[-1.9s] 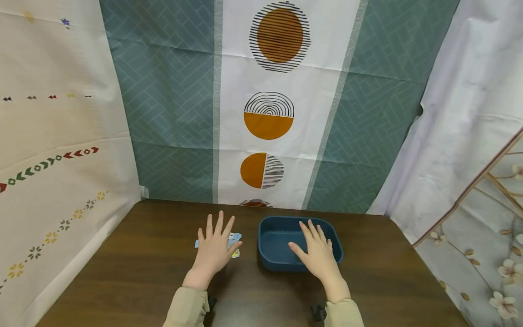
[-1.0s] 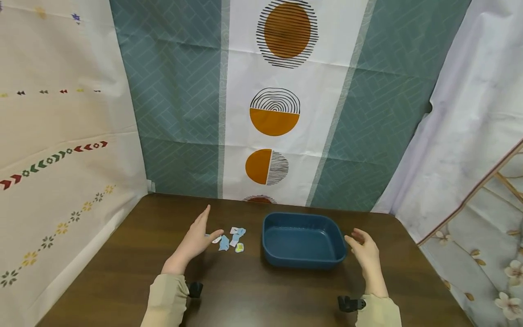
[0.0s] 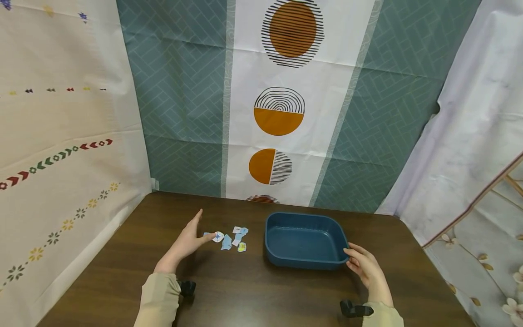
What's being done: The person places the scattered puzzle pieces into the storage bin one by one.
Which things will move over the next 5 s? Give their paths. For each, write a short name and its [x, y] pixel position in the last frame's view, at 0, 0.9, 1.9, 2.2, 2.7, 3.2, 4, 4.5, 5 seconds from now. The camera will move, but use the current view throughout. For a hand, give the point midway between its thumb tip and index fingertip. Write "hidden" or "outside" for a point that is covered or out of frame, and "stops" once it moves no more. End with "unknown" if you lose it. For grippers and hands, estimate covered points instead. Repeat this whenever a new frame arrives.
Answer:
dark blue storage bin: [306, 241] [296, 241] stops
small light blue squarish puzzle piece: [207, 234] [207, 234] [207, 234] [208, 235] [208, 235] [211, 231] [268, 226] [302, 227] [316, 230]
left hand: [205, 223] [208, 228] [204, 236] [205, 238] [206, 238] [209, 232] [265, 227] [299, 228] [316, 231]
right hand: [345, 249] [334, 249] stops

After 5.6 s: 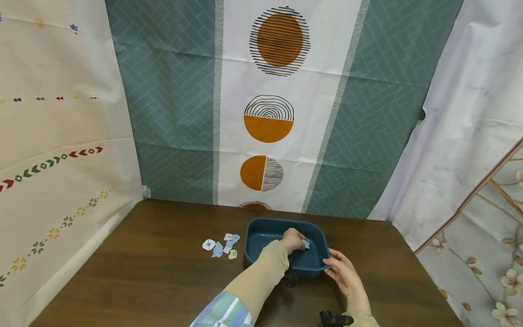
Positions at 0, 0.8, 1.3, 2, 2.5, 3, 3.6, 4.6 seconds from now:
left hand: [304, 246] [304, 247] [301, 242] [255, 218] [225, 224] [211, 238] [207, 246] [209, 243]

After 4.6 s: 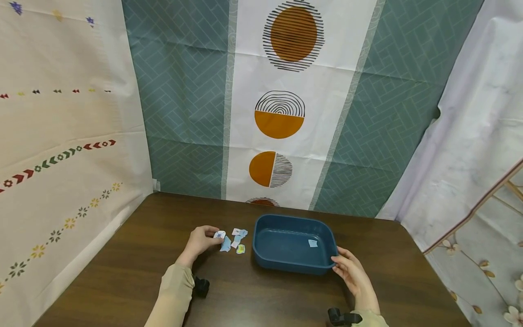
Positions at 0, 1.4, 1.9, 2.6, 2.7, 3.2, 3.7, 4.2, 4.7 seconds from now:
round white puzzle piece with blue star: [220, 235] [253, 225] [286, 230] [304, 235] [304, 236] [304, 240] stops
left hand: [218, 237] [252, 225] [285, 230] [302, 235] stops

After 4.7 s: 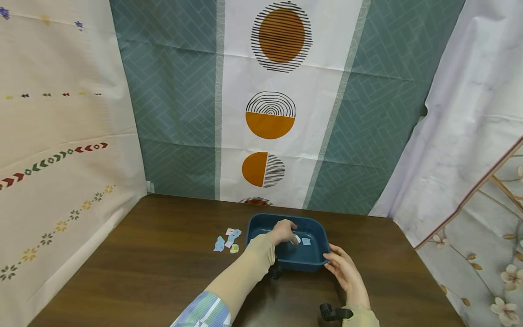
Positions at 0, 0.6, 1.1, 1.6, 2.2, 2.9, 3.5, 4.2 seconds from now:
left hand: [295, 237] [290, 225] [256, 211] [230, 223] [220, 238] [219, 245] [215, 240] [217, 235]

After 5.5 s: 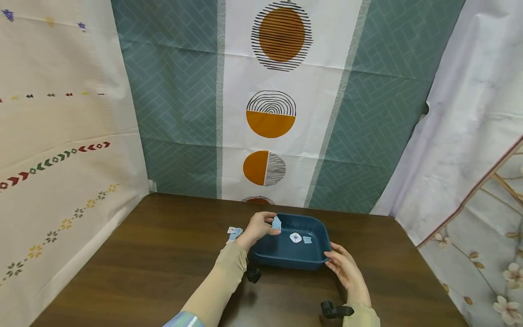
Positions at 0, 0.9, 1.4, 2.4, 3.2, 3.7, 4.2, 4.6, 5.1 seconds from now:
light blue irregular puzzle piece: [276, 223] [285, 231] [285, 234] [284, 237] stops
left hand: [276, 224] [285, 233] [285, 235] [284, 238] [284, 239] [280, 229] [254, 213] [235, 219] [228, 229]

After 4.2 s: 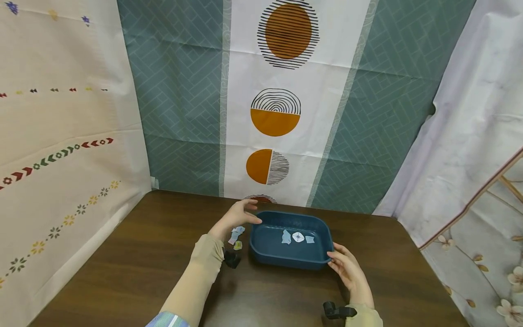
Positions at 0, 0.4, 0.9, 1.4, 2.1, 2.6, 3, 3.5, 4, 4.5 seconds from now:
left hand: [257, 211] [238, 217] [231, 227] [229, 229] [230, 230] [231, 231] [230, 229] [227, 226] stops

